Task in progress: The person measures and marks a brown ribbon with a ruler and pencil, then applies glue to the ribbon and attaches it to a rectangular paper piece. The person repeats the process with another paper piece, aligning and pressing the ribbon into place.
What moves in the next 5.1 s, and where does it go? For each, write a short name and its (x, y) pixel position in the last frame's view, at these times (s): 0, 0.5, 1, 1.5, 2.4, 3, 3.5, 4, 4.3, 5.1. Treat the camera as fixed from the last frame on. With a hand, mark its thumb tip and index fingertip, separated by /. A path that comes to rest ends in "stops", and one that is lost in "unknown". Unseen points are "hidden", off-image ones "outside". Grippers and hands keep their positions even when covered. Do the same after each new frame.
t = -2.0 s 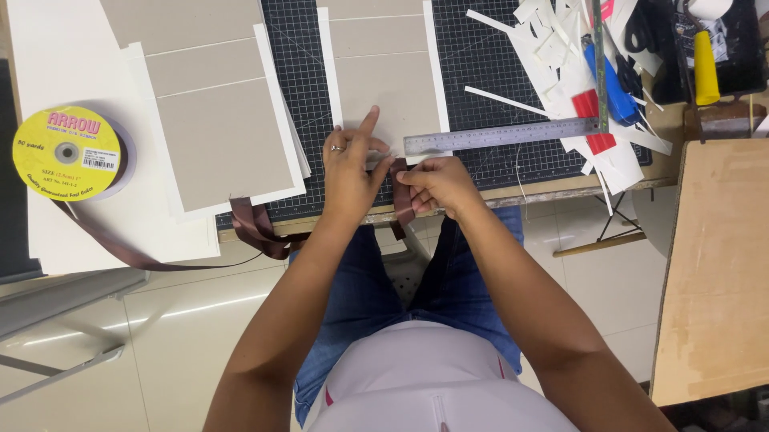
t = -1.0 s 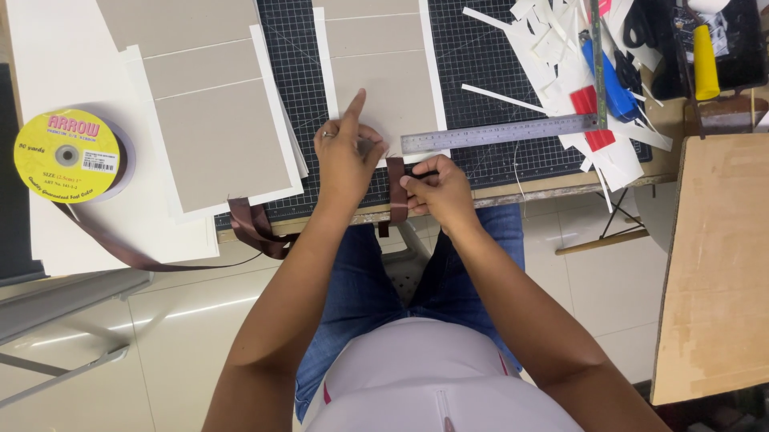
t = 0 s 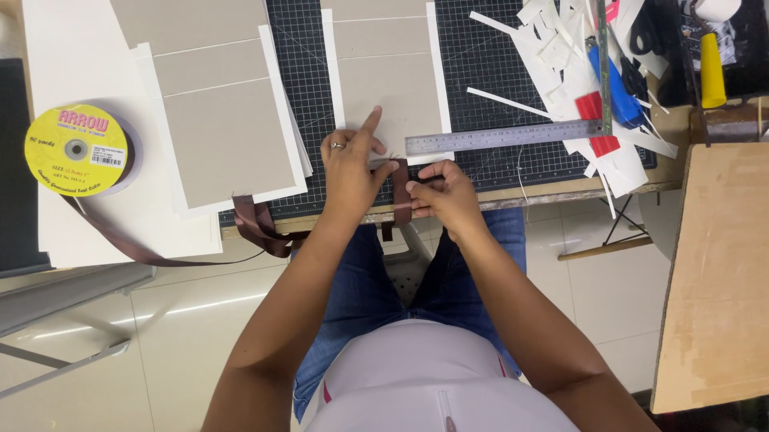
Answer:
left hand: (394, 165)/(377, 112) (397, 202)/(399, 165) (404, 211)/(401, 173) (408, 207)/(402, 167) (378, 177)/(361, 132) (360, 176)/(327, 143) (362, 180)/(338, 146) (361, 179)/(332, 144) (362, 178)/(333, 143) (364, 176)/(343, 140)
right hand: (408, 185)/(421, 178) (422, 210)/(419, 199) (427, 165)/(416, 158) (423, 168)/(410, 158) (419, 206)/(405, 204) (538, 37)/(530, 29) outside outside outside (492, 148)/(517, 99)

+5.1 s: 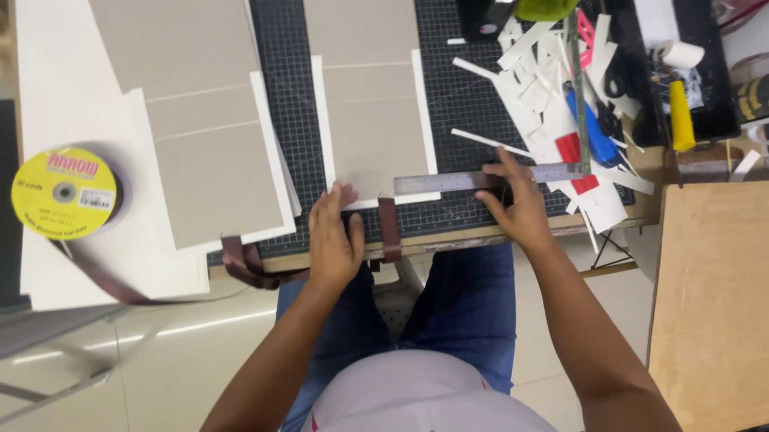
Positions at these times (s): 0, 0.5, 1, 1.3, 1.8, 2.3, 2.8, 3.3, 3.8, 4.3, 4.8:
steel ruler: (490, 179) (488, 155) stops
small piece of clear tape: hidden hidden (406, 217) (401, 212) (394, 206) (385, 193) stops
left hand: (354, 214)/(334, 182) (363, 202)/(354, 167) (403, 214)/(402, 213) (393, 215)/(392, 217) (378, 208)/(382, 207) (371, 195)/(371, 193) (370, 196)/(370, 192) (367, 196)/(371, 195) (366, 198)/(357, 190) stops
right hand: (479, 186)/(501, 142) (469, 182)/(426, 186) (441, 223)/(411, 218) (442, 196)/(420, 190) (405, 205)/(406, 197) (396, 193)/(401, 191) (396, 193)/(400, 191) (396, 193)/(401, 191) (394, 194)/(410, 183) (399, 191)/(418, 164) (394, 195)/(417, 163)

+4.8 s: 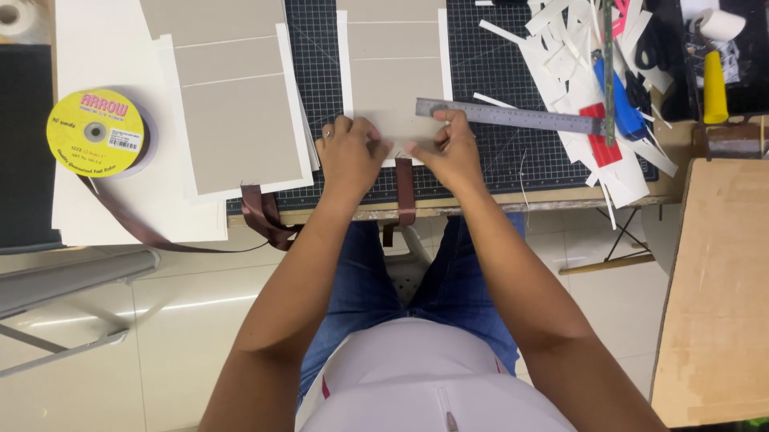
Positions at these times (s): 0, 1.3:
left hand: (388, 150)/(375, 141) (369, 151)/(374, 144)
right hand: (413, 151)/(437, 119) (466, 124)/(479, 96)

